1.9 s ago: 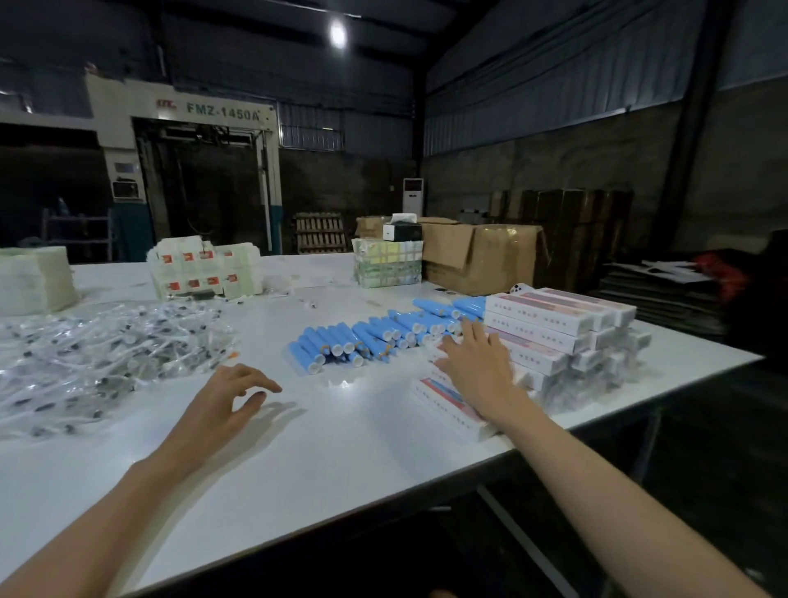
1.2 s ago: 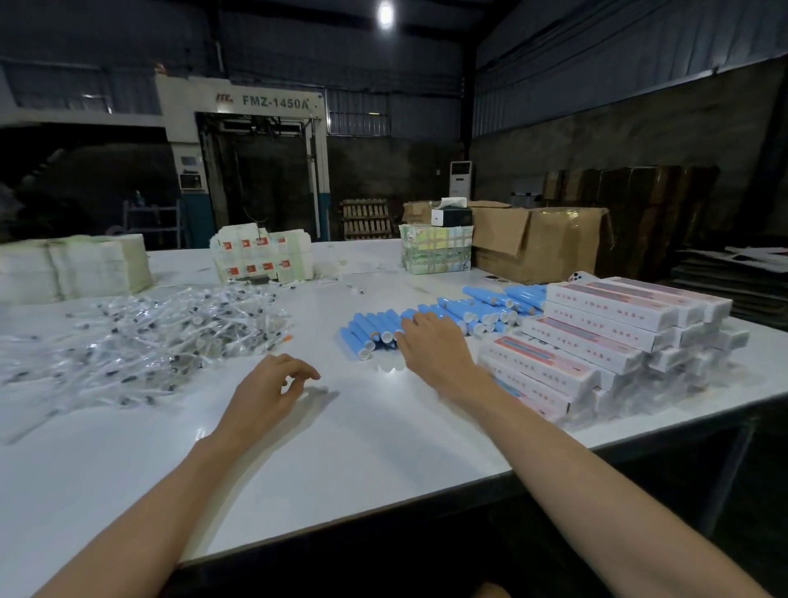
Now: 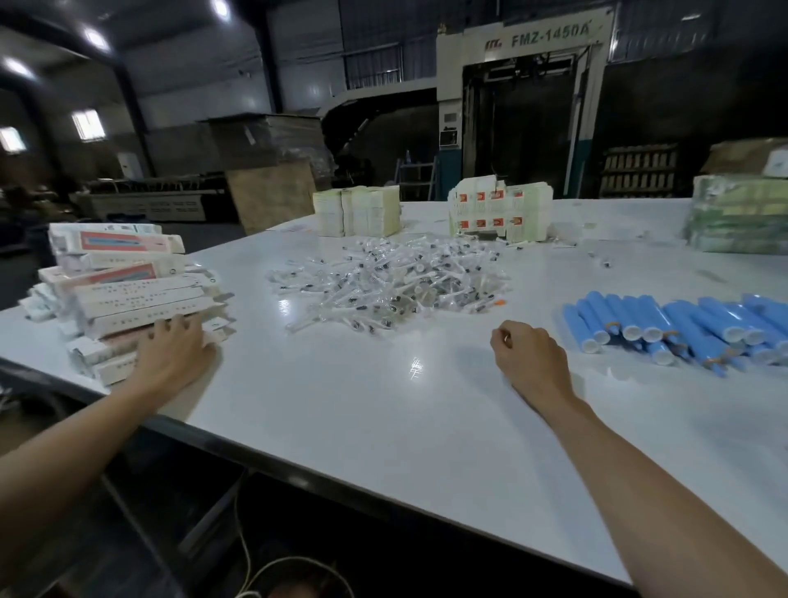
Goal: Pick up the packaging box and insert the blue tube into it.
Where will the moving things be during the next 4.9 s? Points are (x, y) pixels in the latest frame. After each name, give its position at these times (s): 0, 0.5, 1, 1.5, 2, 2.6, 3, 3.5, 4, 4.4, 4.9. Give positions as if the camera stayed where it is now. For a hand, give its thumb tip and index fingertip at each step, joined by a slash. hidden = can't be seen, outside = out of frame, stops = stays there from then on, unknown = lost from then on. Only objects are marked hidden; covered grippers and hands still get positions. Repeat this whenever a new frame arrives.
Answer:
white printed packaging box: (138, 360) (214, 329) (410, 307) (458, 337) (460, 334) (475, 337) (477, 341) (478, 346) (431, 311) (427, 309) (446, 317)
blue tube: hidden hidden hidden (589, 327) (592, 363) (581, 312) (569, 234) (546, 262) hidden hidden hidden
left hand: (207, 344)/(193, 326) (214, 341)/(211, 329) (414, 260)/(435, 283) (465, 304)/(489, 314) (461, 303)/(485, 308) (492, 311)/(502, 304) (501, 315)/(513, 305) (507, 316)/(522, 315) (446, 288)/(457, 294) (441, 289)/(456, 296) (464, 293)/(473, 296)
right hand: (505, 333)/(511, 353) (507, 334)/(513, 355) (554, 347)/(558, 329) (580, 357)/(575, 342) (610, 379)/(607, 364) (585, 293)/(581, 306) (567, 223)/(598, 216) (538, 259)/(554, 240) (513, 306)/(502, 295) (477, 324)/(469, 303) (494, 297)/(495, 284)

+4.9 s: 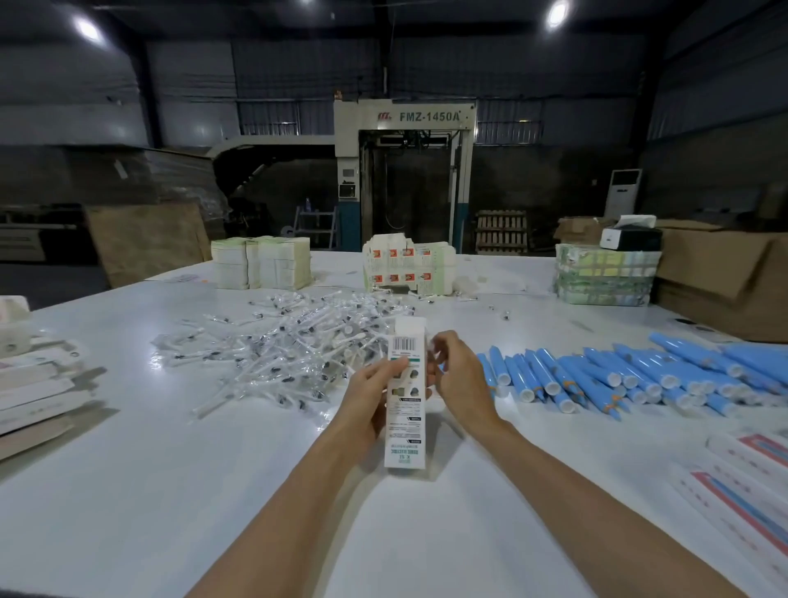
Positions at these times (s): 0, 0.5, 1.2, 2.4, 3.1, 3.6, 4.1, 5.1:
white printed packaging box: (406, 397) (448, 425) (451, 426) (460, 439) (456, 446) (457, 447) (450, 455) (458, 440)
clear wrapped applicator: (432, 351) (496, 313) hidden hidden hidden hidden hidden hidden
left hand: (410, 363)/(415, 364) (458, 387)/(461, 375) (457, 384)/(460, 374) (465, 389)/(464, 362) (469, 396)/(469, 363) (473, 399)/(458, 367) (470, 405)/(458, 375) (467, 387)/(456, 356)
right hand: (432, 361)/(433, 349) (513, 291)/(516, 288) (453, 340)/(450, 347) (486, 364)/(476, 368) (494, 360)/(480, 365) (492, 359)/(479, 358) (483, 379)/(475, 376) (469, 370)/(462, 359)

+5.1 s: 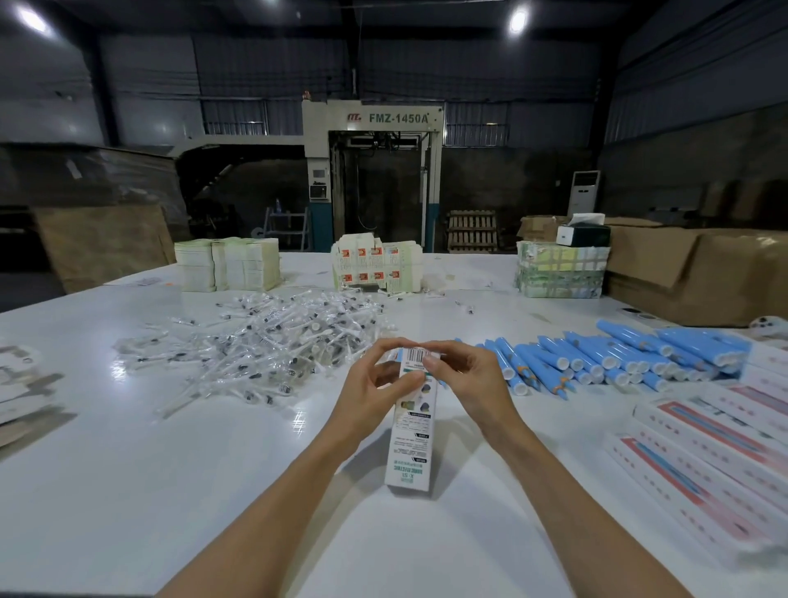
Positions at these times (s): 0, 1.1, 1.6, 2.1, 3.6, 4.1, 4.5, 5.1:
white printed packaging box: (414, 419) (644, 398) outside outside hidden hidden hidden hidden
white printed packaging box: hidden hidden hidden hidden outside (204, 361) (339, 362) (352, 382)
left hand: (423, 372)/(413, 344) (430, 399)/(432, 370) (416, 405)/(431, 382) (414, 411)/(433, 406) outside (201, 346)/(186, 350) (334, 333)/(343, 339) (364, 359)/(357, 356)
right hand: (425, 356)/(419, 346) (569, 365)/(579, 356) (716, 414)/(728, 385) (650, 369)/(654, 381) (408, 385)/(420, 410) (410, 385)/(420, 409) (447, 366)/(448, 371) (442, 361)/(448, 356)

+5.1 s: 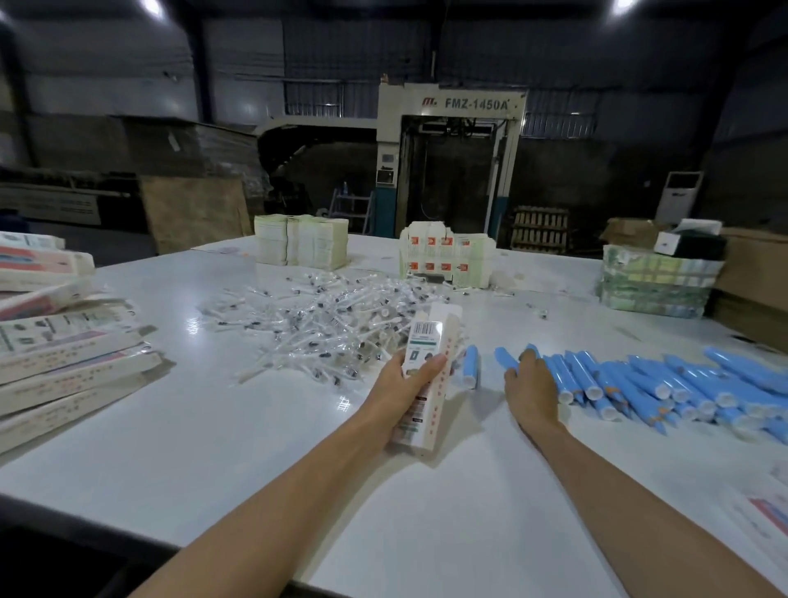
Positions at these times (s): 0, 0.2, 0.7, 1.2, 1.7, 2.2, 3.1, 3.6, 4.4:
white printed packaging box: (426, 379) (431, 376) (446, 393) (439, 385) (366, 361) (362, 355) (443, 397) stops
blue tube: (508, 361) (524, 328) (501, 283) hidden hidden hidden hidden hidden hidden
clear wrapped applicator: hidden hidden hidden hidden hidden hidden (497, 293) (465, 302) (466, 300)
left hand: (444, 357)/(432, 351) (439, 351)/(439, 351) (456, 370)/(455, 361) (448, 358)/(450, 348) (360, 337)/(363, 335) (358, 334)/(361, 334) (453, 376)/(448, 360) stops
right hand: (518, 369)/(525, 364) (536, 333)/(543, 333) (524, 261)/(521, 268) (454, 308)/(460, 296) (450, 367)/(432, 346) (377, 361)/(378, 356) (495, 307)/(520, 258) (458, 312)/(456, 280) (463, 289)/(455, 275)

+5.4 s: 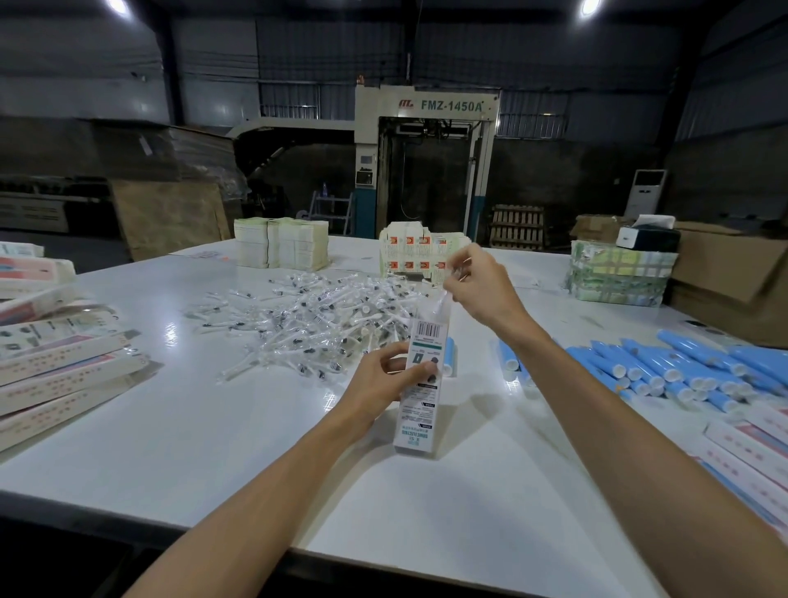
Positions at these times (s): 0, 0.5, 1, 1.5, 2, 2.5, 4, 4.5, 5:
white printed packaging box: (421, 382) (421, 383) (418, 383) (424, 386) (430, 404) (429, 408) (425, 402) (430, 400) (444, 390)
left hand: (432, 361)/(426, 346) (433, 363)/(429, 347) (431, 360)/(418, 338) (437, 361)/(414, 309) (445, 378)/(429, 331) (445, 381)/(432, 339) (439, 375)/(422, 331) (442, 373)/(423, 334) (444, 376)/(416, 333)
right hand: (446, 277)/(449, 266) (439, 286)/(442, 274) (424, 318)/(419, 317) (433, 343)/(435, 322) (464, 328)/(463, 323) (455, 337)/(452, 339) (441, 347)/(439, 335) (441, 345)/(437, 335) (452, 356)/(426, 374)

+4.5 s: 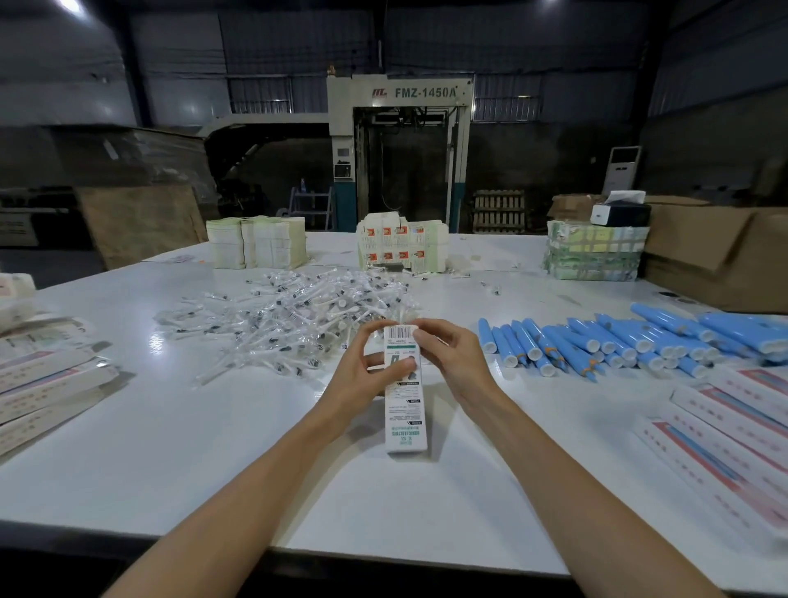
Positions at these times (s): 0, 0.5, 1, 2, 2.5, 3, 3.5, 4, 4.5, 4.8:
white printed packaging box: (404, 388) (417, 378) (665, 371) outside hidden hidden hidden hidden hidden hidden
white printed packaging box: hidden hidden hidden hidden (28, 394) (28, 394) (68, 403) (294, 358) (398, 374) (405, 382)
left hand: (415, 360)/(394, 323) (416, 364)/(387, 323) (421, 389)/(419, 347) (404, 390)/(418, 386) (392, 393)/(403, 391) (132, 374)/(110, 353) (92, 396)/(63, 382) (257, 298)/(255, 312) (383, 340)/(405, 342) (397, 351)/(414, 352)
right hand: (413, 333)/(408, 324) (423, 343)/(400, 363) (579, 318)/(579, 320) (604, 319)/(607, 334) (409, 358)/(415, 373) (413, 365)/(421, 383) (411, 368)/(422, 388) (414, 365)/(425, 386) (496, 357)/(497, 342) (505, 370)/(495, 361)

